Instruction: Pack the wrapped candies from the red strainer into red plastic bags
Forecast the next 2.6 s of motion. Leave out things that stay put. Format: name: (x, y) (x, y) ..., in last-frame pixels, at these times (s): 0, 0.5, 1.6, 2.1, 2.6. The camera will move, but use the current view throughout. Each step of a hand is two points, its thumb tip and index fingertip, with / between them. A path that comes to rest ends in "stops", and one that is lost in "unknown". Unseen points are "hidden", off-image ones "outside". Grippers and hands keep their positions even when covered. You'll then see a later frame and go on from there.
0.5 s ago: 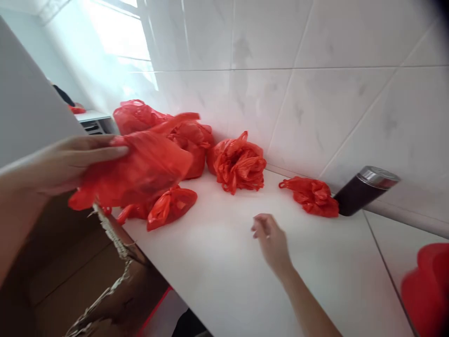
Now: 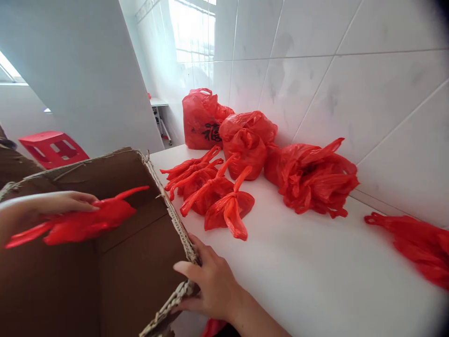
knotted red plastic bag of candy: (169, 192) (144, 202) hidden hidden hidden
knotted red plastic bag of candy: (230, 210) (230, 210) hidden hidden (144, 209)

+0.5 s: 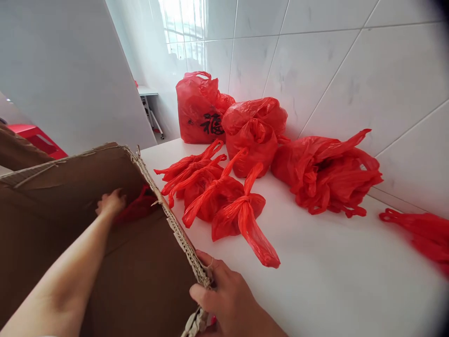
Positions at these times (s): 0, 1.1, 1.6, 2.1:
knotted red plastic bag of candy: (239, 215) hidden hidden (137, 216)

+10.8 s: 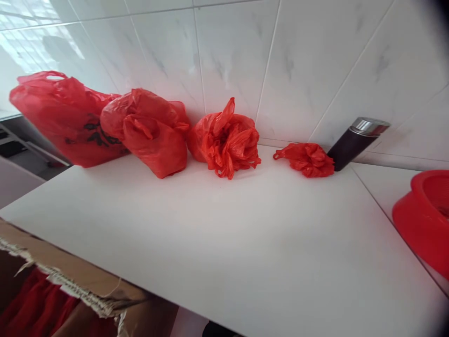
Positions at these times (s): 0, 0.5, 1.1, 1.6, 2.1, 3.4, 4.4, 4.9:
thin red plastic bag: (312, 159) (312, 159) (312, 159) (295, 167) (377, 131) (346, 183) (336, 229) (285, 191)

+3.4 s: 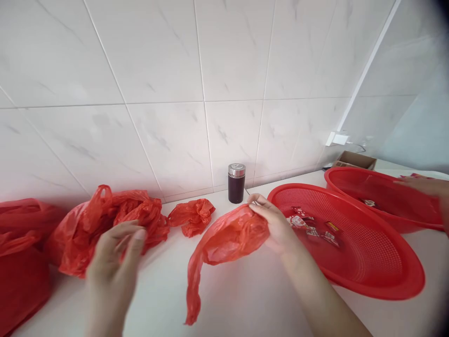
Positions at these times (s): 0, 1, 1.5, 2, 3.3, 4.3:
thin red plastic bag: (228, 237) (225, 304) (191, 264) (215, 266) (217, 290) hidden
bunch of wrapped candies: (312, 227) (312, 227) (312, 227) (312, 227) (312, 227) (294, 216)
right hand: (250, 204)/(251, 204) (223, 305)/(212, 298) (239, 314)/(231, 300) (253, 291)/(259, 296) (308, 275)/(296, 239) (280, 215)/(269, 199)

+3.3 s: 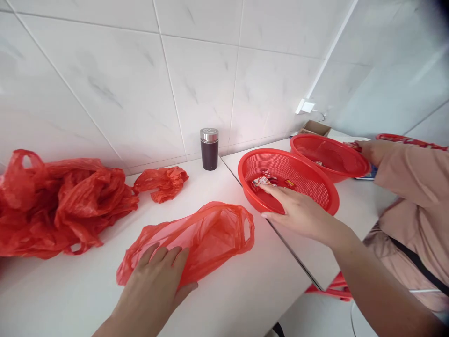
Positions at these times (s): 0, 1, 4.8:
red plastic strainer: (288, 183) (288, 183) (276, 150)
bunch of wrapped candies: (270, 182) (264, 175) (199, 243)
right hand: (266, 217)/(260, 193) (248, 175)/(239, 162) (256, 164)/(258, 161)

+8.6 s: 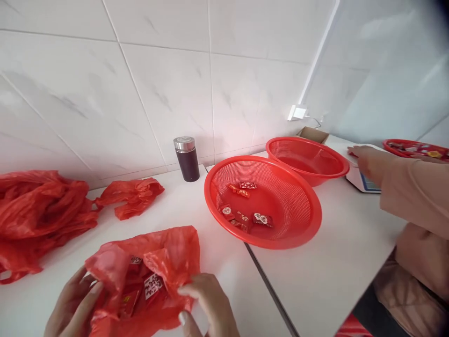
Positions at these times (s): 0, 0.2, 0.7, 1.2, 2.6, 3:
thin red plastic bag: (146, 281) (153, 284) (101, 320) outside outside (20, 301)
bunch of wrapped candies: (142, 284) (142, 284) (129, 291) hidden hidden hidden
right hand: (188, 312)/(185, 289) (197, 305)/(189, 284) (177, 277)/(180, 249) (158, 177)/(154, 163) outside (30, 217)/(22, 200)

